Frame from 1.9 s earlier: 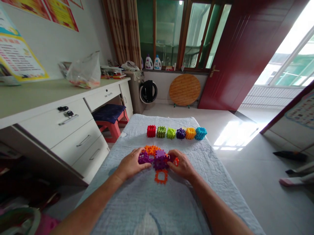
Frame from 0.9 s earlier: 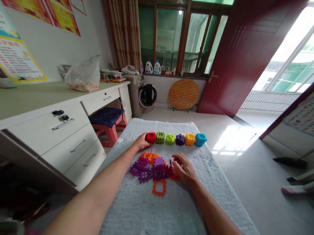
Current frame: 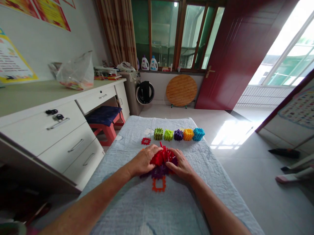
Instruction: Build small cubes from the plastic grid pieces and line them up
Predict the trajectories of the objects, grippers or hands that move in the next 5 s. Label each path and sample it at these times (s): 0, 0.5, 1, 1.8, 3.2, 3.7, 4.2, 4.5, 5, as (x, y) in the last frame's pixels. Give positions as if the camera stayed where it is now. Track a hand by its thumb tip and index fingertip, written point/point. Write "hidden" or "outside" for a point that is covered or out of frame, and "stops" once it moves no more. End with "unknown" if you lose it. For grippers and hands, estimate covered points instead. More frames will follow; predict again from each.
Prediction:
red stack of grid pieces: (162, 157) (157, 161) (157, 162) (154, 165) (157, 163) hidden hidden hidden hidden
olive green stack of grid pieces: (158, 134) (158, 134) (158, 134) (158, 134) (155, 135) (163, 156) (158, 160) (155, 163) (157, 163)
pile of colorful grid pieces: (158, 169) (158, 169) (158, 169) (151, 168) (159, 174) stops
left hand: (154, 164)/(165, 151) (144, 144)/(147, 140) (147, 145)/(148, 141) (145, 163)/(146, 164) (155, 142)/(156, 130) (166, 166)/(166, 150) (152, 164)/(150, 148) (146, 164)/(145, 149) (151, 178)/(151, 149)
right hand: (167, 164)/(167, 151) (171, 159)/(172, 148) (175, 156)/(175, 147) (156, 183)/(152, 164) (173, 156)/(169, 155) (168, 163)/(168, 152) (170, 168)/(169, 154) (173, 171)/(165, 154) (168, 166)/(167, 154)

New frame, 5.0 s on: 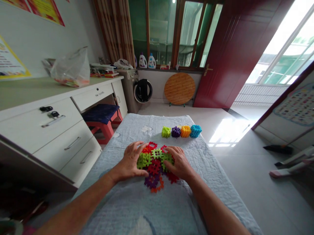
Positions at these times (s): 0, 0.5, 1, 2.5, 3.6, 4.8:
lime green stack of grid pieces: (166, 132) (168, 131) (156, 141) (135, 157) hidden hidden
dark purple stack of grid pieces: (176, 132) (176, 132) (176, 132) (176, 132) (176, 132) (167, 139)
yellow stack of grid pieces: (185, 131) (185, 131) (185, 131) (185, 131) (181, 135) (156, 151)
blue stack of grid pieces: (196, 131) (196, 131) (196, 131) (176, 146) (155, 159) (147, 175)
left hand: (148, 173)/(148, 145) (167, 139)/(169, 128) (154, 150)/(158, 138) (159, 186)/(156, 159) (157, 179)/(156, 158) (159, 184)/(157, 160)
right hand: (165, 162)/(164, 150) (181, 146)/(181, 141) (188, 143)/(188, 139) (172, 145)/(175, 141) (179, 134)/(183, 132) (165, 132)/(163, 135)

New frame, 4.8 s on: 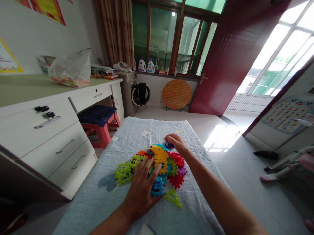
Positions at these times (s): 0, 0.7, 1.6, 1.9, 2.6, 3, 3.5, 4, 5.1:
dark purple stack of grid pieces: (169, 144) (171, 140) (160, 145) (155, 154) (152, 154) (154, 151) (155, 147) hidden hidden
left hand: (162, 190)/(161, 165) (155, 189)/(161, 166) (149, 179)/(144, 157) (147, 181)/(141, 156) (146, 179)/(142, 150) (144, 171)/(146, 143) (150, 166)/(153, 142) (160, 157)/(162, 137) (143, 188)/(144, 152)
right hand: (168, 137)/(164, 139) (169, 146)/(171, 135) (157, 154)/(161, 137) (152, 165)/(154, 144) (170, 177)/(167, 147) (168, 168)/(168, 145) (166, 164)/(166, 144) (165, 159)/(167, 141) (166, 177)/(168, 145)

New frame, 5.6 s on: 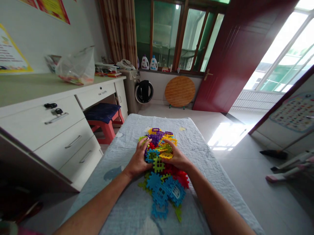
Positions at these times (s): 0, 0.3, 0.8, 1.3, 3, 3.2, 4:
left hand: (155, 163)/(151, 140) (151, 153)/(140, 134) (143, 154)/(136, 136) (146, 161)/(138, 138) (164, 149)/(166, 137) (162, 153)/(165, 144) (157, 217)/(160, 168)
right hand: (162, 161)/(163, 140) (156, 150)/(159, 134) (161, 139)/(159, 132) (153, 139)/(156, 132) (171, 150)/(172, 138) (175, 151)/(173, 141) (176, 212)/(174, 163)

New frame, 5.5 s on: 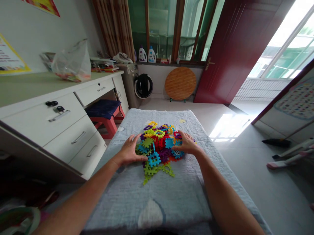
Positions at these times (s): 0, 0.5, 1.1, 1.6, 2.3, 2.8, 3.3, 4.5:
pile of colorful grid pieces: (157, 147) (160, 144) (161, 147) (160, 149) (163, 151) (161, 154) (159, 155) (161, 158)
left hand: (147, 158)/(141, 134) (158, 153)/(154, 128) (160, 138)/(157, 126) (154, 132)/(152, 131) (167, 134)/(164, 130) (160, 140)/(162, 130) (139, 173)/(140, 143) (146, 131)/(146, 131)
right hand: (172, 148)/(176, 131) (163, 153)/(164, 131) (169, 138)/(170, 128) (172, 138)/(173, 130) (173, 139)/(174, 132) (175, 128)/(175, 126) (164, 131)/(167, 126) (166, 128)/(165, 125)

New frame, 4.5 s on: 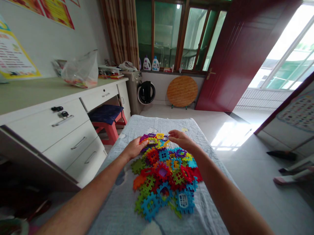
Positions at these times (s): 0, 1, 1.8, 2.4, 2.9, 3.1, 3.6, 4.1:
pile of colorful grid pieces: (163, 170) (163, 172) (162, 169) (162, 168) (160, 159) (160, 159) (160, 156) (157, 158)
left hand: (149, 140)/(148, 140) (161, 145)/(161, 137) (157, 198)/(158, 164) (152, 203)/(154, 164) (154, 177)/(153, 155) (148, 166)/(145, 150) (144, 159)/(141, 147) (142, 159)/(139, 147)
right hand: (169, 138)/(167, 134) (181, 152)/(179, 143) (174, 160)/(174, 148) (185, 212)/(179, 166) (170, 171)/(172, 156) (171, 169)/(173, 155) (163, 199)/(159, 166) (159, 154)/(159, 148)

